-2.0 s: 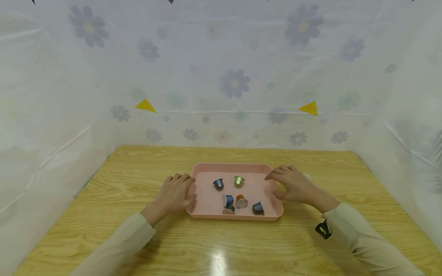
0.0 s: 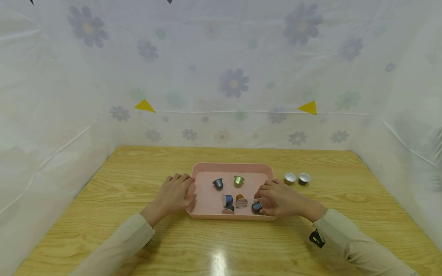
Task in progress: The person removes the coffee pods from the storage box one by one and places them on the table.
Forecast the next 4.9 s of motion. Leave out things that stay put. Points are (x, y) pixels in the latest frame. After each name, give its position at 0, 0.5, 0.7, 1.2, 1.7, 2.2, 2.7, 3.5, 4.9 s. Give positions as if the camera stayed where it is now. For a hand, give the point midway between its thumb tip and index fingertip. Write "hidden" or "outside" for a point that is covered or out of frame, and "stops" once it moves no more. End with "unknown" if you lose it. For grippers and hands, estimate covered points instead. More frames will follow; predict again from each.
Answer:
dark blue coffee pod: (257, 206) (257, 206) (257, 206) (257, 206) (258, 206) (261, 203) (266, 194) (282, 180) (310, 176)
right hand: (260, 206) (260, 207) (260, 208) (259, 208) (259, 208) (262, 203) (269, 194) (283, 181) (309, 175)

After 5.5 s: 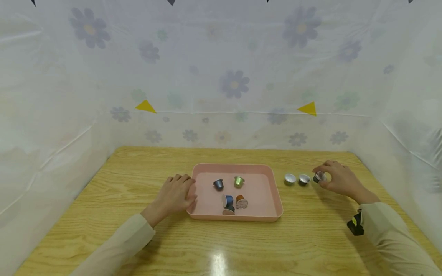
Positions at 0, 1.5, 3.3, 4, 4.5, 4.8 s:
right hand: (319, 178) (318, 183) (287, 181) (268, 192) (258, 198) (253, 200)

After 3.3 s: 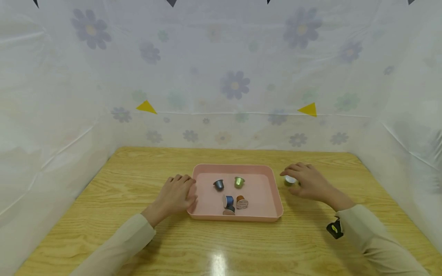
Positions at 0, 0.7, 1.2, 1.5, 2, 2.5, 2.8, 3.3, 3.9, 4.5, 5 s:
right hand: (287, 181) (268, 192) (258, 198) (253, 200) (247, 203) (245, 203) (244, 203) (242, 203) (241, 204) (242, 204) (247, 201)

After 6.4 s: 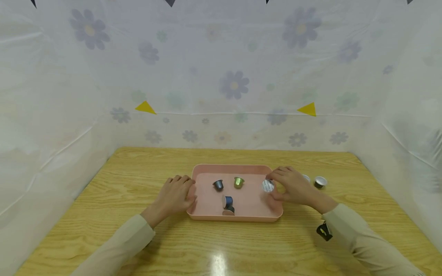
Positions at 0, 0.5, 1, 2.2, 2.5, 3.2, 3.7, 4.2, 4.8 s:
orange coffee pod with striped lid: (268, 186) (277, 183) (287, 184) (291, 191) stops
right hand: (270, 188) (279, 185) (289, 186) (294, 193) (294, 194) (295, 193) (296, 193) (294, 189) (282, 186)

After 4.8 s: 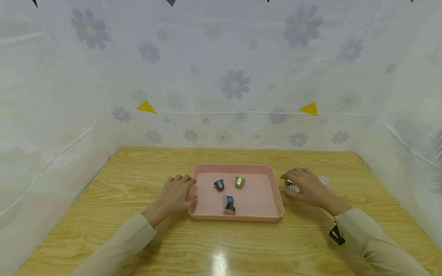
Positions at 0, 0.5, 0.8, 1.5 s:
right hand: (284, 186) (273, 184) (266, 186) (254, 184)

